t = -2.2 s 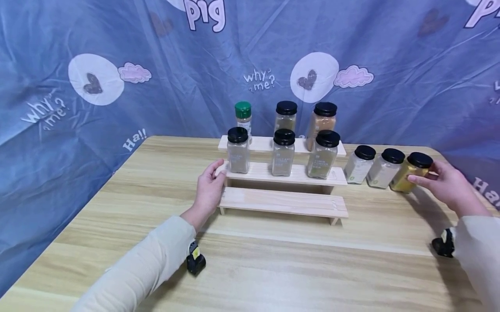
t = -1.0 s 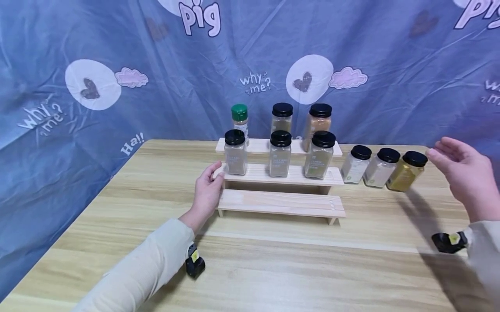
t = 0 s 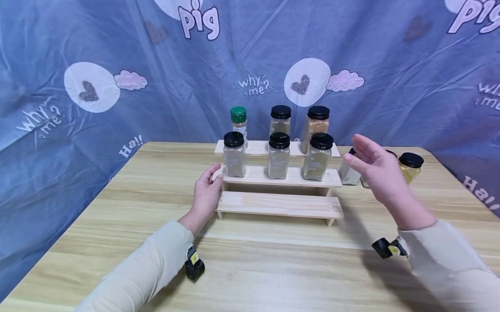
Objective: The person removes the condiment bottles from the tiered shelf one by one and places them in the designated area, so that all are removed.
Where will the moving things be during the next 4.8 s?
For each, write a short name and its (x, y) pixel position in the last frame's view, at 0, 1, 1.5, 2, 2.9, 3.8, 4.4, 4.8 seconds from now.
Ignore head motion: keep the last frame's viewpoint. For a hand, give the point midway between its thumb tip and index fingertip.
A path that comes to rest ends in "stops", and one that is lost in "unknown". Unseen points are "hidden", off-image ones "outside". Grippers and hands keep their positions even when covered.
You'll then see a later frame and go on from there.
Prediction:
black-lidded jar of greenish spice: (317, 158) (317, 158) (318, 157) (317, 158) (321, 157) (362, 158) (379, 167) (373, 173)
right hand: (358, 144) (325, 156) (320, 161) (321, 161) (327, 162) (367, 162) (383, 172) (379, 178)

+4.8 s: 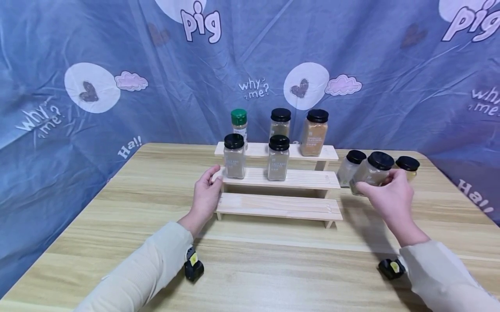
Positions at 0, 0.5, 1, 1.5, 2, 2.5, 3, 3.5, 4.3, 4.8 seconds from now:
black-lidded jar of greenish spice: (371, 175) (362, 180) (360, 184) stops
right hand: (377, 180) (369, 185) (367, 191) (365, 192) (369, 185) (386, 163) (367, 152) (335, 151) (296, 157) (287, 158)

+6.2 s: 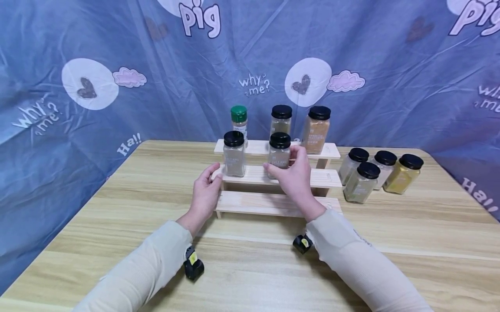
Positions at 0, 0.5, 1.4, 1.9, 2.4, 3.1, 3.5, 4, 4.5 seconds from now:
black-lidded jar of gray-brown spice: (279, 156) (280, 158) (294, 159) (305, 159) (327, 164) (359, 178) (382, 178) (410, 186) (402, 183)
right hand: (282, 157) (283, 159) (298, 161) (310, 161) (330, 164) (374, 177) (397, 179) (426, 188) (417, 186)

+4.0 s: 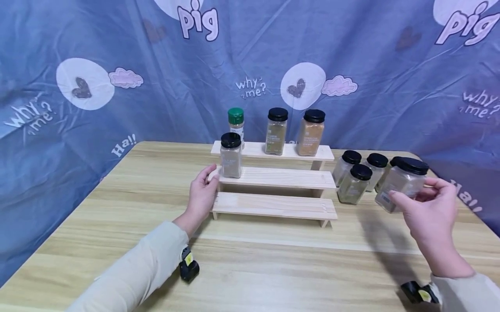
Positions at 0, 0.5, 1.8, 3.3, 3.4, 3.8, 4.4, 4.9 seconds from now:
black-lidded jar of gray-brown spice: (401, 185) (394, 183) (380, 188) stops
right hand: (415, 188) (407, 187) (388, 190) (395, 176) (397, 174) (392, 162) (345, 152) (309, 153)

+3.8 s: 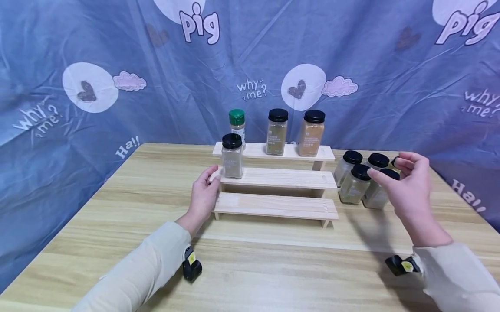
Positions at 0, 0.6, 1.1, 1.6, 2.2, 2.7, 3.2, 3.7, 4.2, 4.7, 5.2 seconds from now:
black-lidded jar of pale gray spice: (232, 157) (232, 157) (232, 157) (232, 157) (232, 157) (232, 156) (232, 156) (233, 157) (235, 155) (238, 152) (250, 150)
right hand: (393, 162) (345, 152) (309, 153) (272, 156) (247, 156) (238, 157) (236, 156) (236, 156) (238, 155) (241, 151) (253, 150)

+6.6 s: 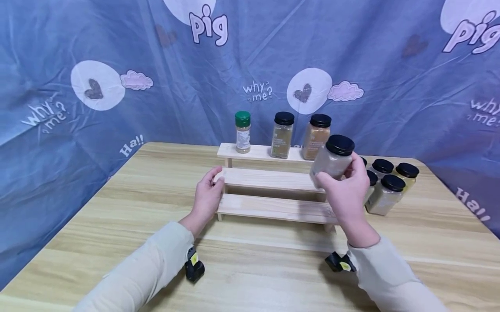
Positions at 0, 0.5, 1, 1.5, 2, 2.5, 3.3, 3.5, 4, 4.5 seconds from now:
black-lidded jar of pale gray spice: (331, 162) (358, 169) (396, 176) (438, 182) (444, 190) (430, 195) (415, 200) stops
right hand: (337, 161) (365, 170) (402, 177) (442, 182) (449, 193) (432, 198) (417, 203) (415, 203) (413, 203) (421, 200)

